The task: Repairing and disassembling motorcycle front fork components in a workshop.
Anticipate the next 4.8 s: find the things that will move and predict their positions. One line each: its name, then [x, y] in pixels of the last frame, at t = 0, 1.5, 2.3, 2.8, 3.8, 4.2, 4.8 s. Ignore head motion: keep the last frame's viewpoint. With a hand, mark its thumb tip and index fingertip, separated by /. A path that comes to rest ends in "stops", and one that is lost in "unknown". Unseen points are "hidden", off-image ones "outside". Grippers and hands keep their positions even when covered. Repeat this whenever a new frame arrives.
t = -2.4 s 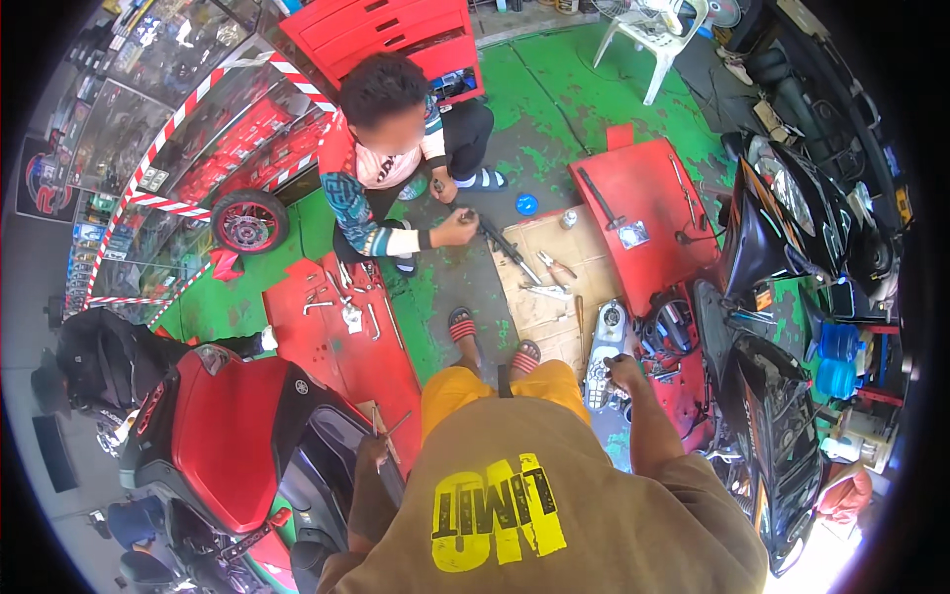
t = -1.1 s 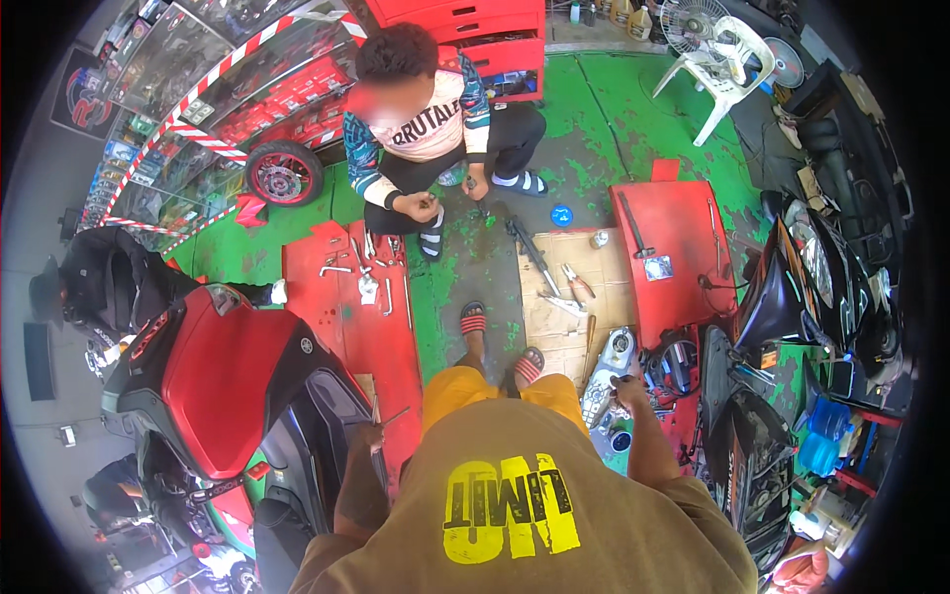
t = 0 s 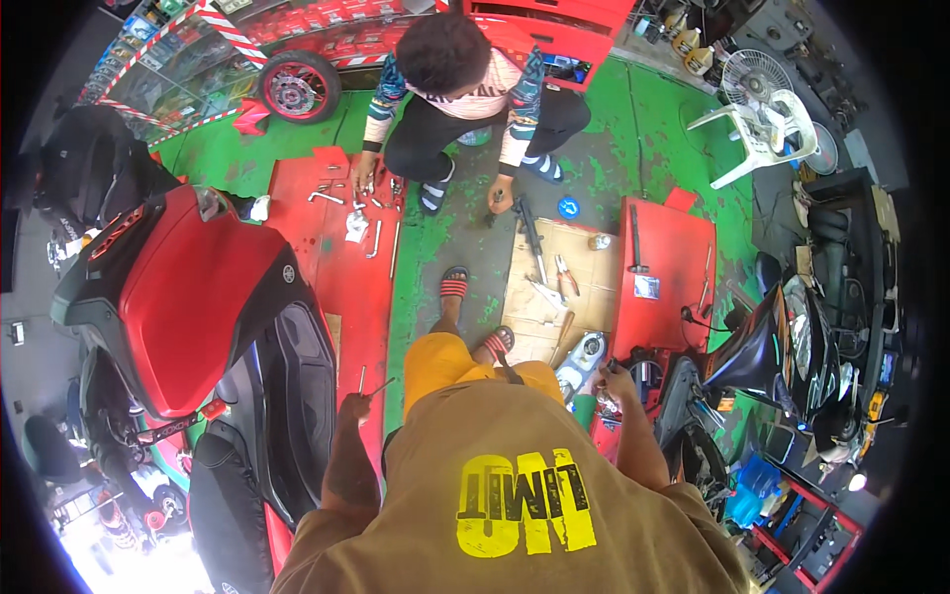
metal T-handle wrench: [365, 396] [345, 378] [349, 385] stops
silver locking pliers: [606, 380] [592, 390] stops
left hand: [370, 401]/[369, 410] [354, 382]/[349, 388] [355, 398]/[356, 397] [351, 394]/[353, 394] stops
right hand: [601, 366]/[600, 373] [587, 377]/[586, 386] [586, 374]/[584, 382] [588, 374]/[587, 382] [585, 369]/[584, 376] [580, 377]/[579, 384] [580, 378]/[579, 385]

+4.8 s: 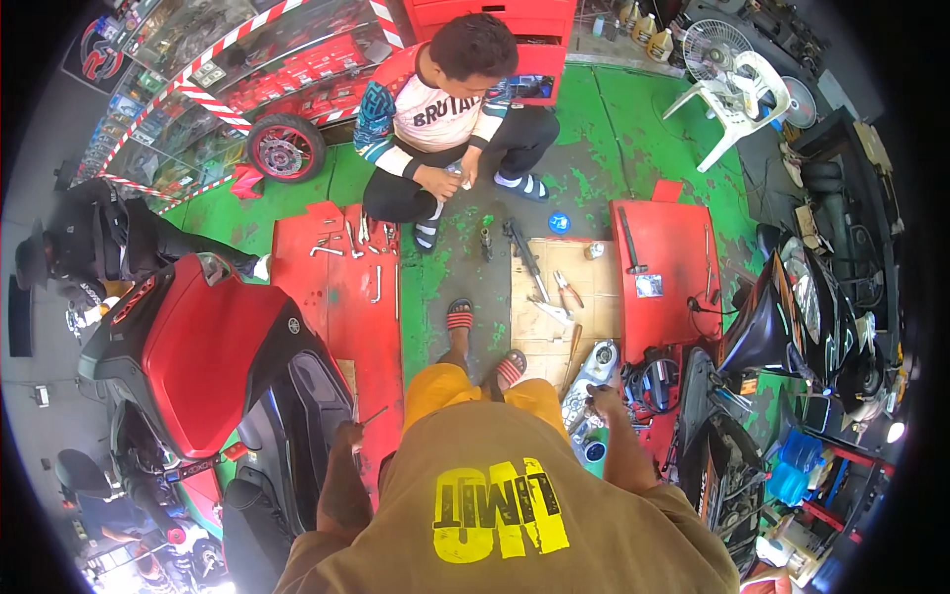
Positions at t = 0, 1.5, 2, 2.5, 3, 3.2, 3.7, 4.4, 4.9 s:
silver locking pliers: [594, 396] [592, 402] [590, 401] [594, 405] [590, 422] [592, 420] [594, 423] [601, 412] [600, 408]
right hand: [587, 386]/[588, 393] [587, 391]/[588, 398] [587, 391]/[587, 398] [589, 396]/[590, 403] [587, 411]/[587, 421] [589, 409]/[588, 419] [589, 410]/[589, 416] [596, 397]/[596, 406] [597, 398]/[598, 406]

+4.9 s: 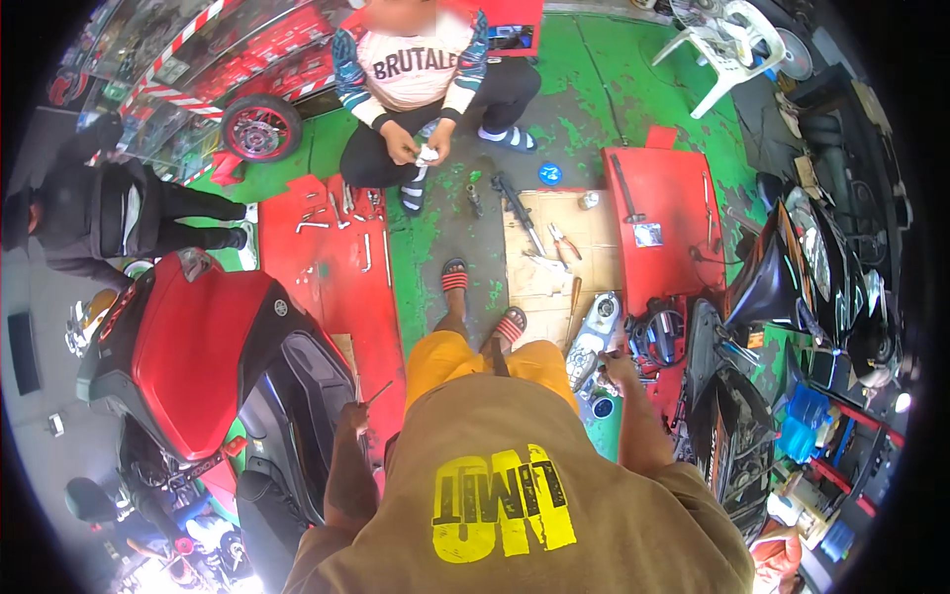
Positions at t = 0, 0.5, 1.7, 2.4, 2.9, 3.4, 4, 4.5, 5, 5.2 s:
metal T-handle wrench: [365, 404] [363, 390] [335, 369] hidden hidden hidden [334, 383] [353, 392] [355, 382] [357, 383]
silver locking pliers: [606, 367] [605, 378] [577, 408] [562, 418] [563, 415] [549, 425] [585, 395] [603, 380] stops
left hand: [369, 400]/[371, 409] [359, 392]/[357, 400] [337, 369]/[336, 374] [301, 357]/[306, 349] [331, 337]/[342, 331] [348, 295]/[362, 288] [336, 389]/[337, 392] [349, 392]/[351, 403] stops
right hand: [602, 356]/[603, 365] [598, 364]/[599, 373] [577, 395]/[576, 411] [556, 414]/[552, 419] [547, 431]/[546, 426] [539, 444]/[537, 429] [588, 386]/[586, 386] [598, 371]/[597, 371] stops

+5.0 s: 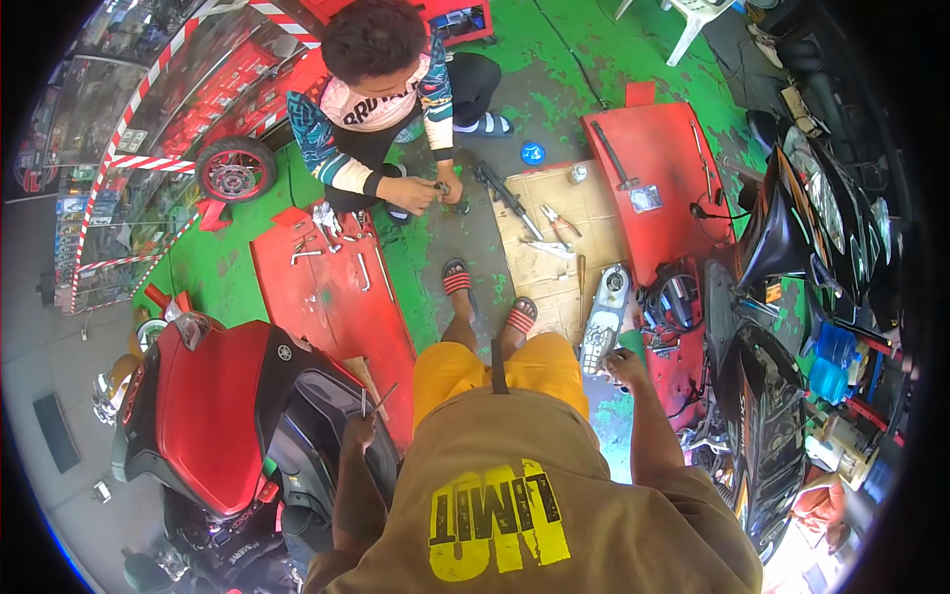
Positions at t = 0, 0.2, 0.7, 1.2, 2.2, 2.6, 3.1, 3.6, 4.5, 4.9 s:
metal T-handle wrench: [373, 411] [375, 411] [370, 417] [366, 412] [382, 368] [366, 341] [369, 339] [334, 267] [412, 196] [415, 196]
silver locking pliers: [612, 365] [616, 366] [604, 353] [601, 352] [612, 300] [607, 280] [619, 240] [491, 145] [435, 199] [433, 201]
left hand: [371, 414]/[375, 425] [370, 414]/[374, 425] [374, 414]/[376, 424] [365, 412]/[370, 420] [390, 385]/[392, 387] [365, 344]/[369, 354] [370, 347]/[374, 357] [333, 267]/[334, 270] [419, 182]/[414, 184] [418, 187]/[413, 188]
right hand: [606, 356]/[606, 355] [604, 352]/[604, 351] [601, 350]/[602, 347] [598, 345]/[597, 346] [612, 300]/[608, 294] [590, 255]/[597, 261] [600, 226]/[601, 228] [462, 142]/[475, 146] [421, 198]/[436, 206] [418, 199]/[429, 203]

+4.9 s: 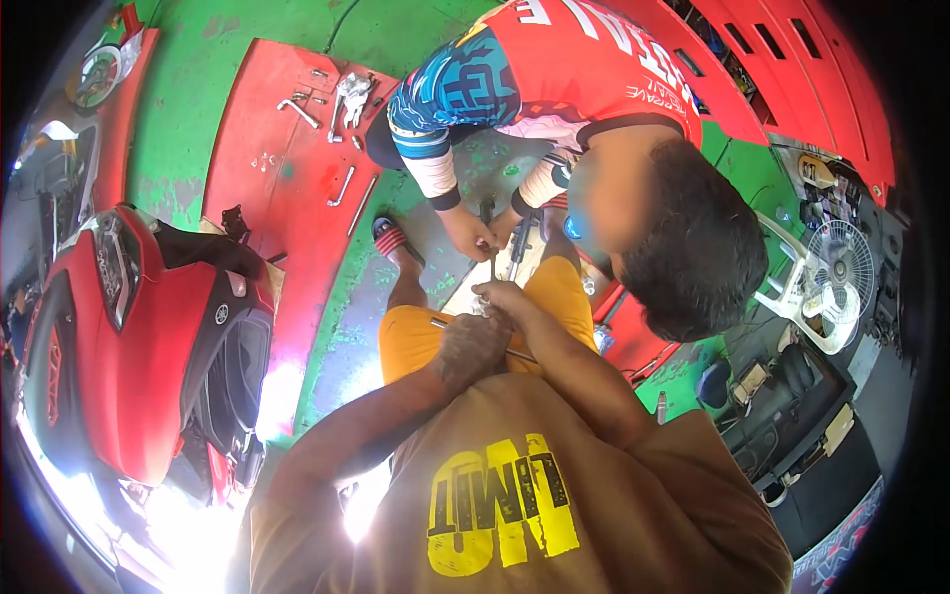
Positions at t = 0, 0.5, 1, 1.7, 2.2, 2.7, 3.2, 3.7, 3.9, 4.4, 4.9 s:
metal T-handle wrench: [481, 340] [482, 336] [487, 331] [491, 325] [493, 321] [493, 315] [491, 315] [494, 312] stops
silver locking pliers: [484, 306] [483, 301] [481, 296] [488, 292] [490, 288] [490, 282] [487, 285] [493, 280] stops
left hand: [492, 336]/[486, 320] [492, 332]/[487, 315] [500, 334]/[490, 317] [508, 331]/[499, 325] [516, 330]/[503, 318] [515, 318]/[497, 294] [513, 316]/[498, 295] [514, 313]/[498, 301] [514, 317]/[500, 303] [517, 315]/[503, 302] [521, 313]/[502, 293]
right hand: [474, 286]/[479, 300] [474, 283]/[480, 297] [477, 276]/[483, 296] [488, 281]/[492, 290] [488, 279]/[492, 286] [488, 277]/[493, 284] [492, 281]/[494, 289] [488, 274]/[489, 283] [489, 275]/[492, 284] [493, 275]/[496, 284] [497, 276]/[501, 283]

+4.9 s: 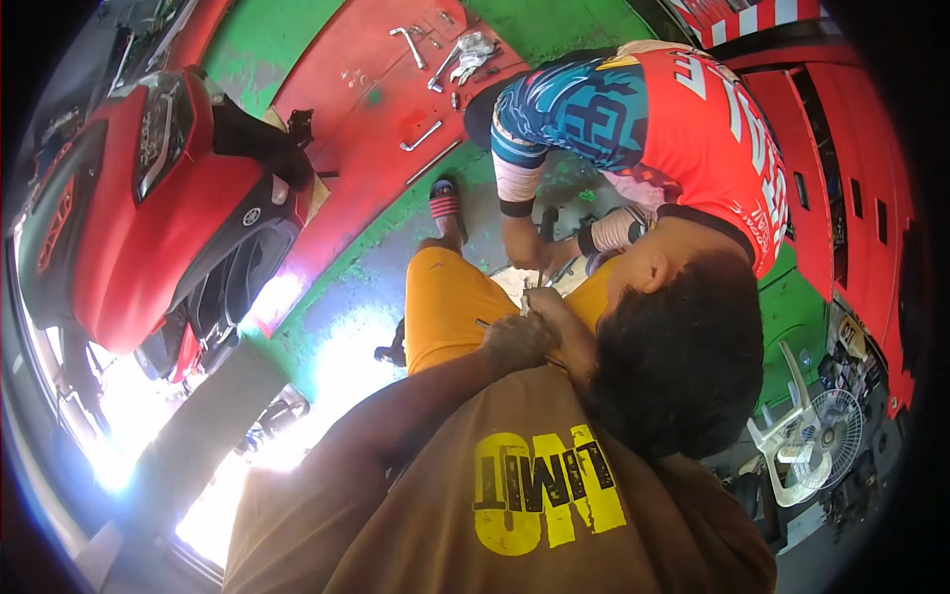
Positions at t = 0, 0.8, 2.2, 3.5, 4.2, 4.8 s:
silver locking pliers: [527, 300] [533, 290] [525, 288] [518, 287] [519, 281] [522, 293]

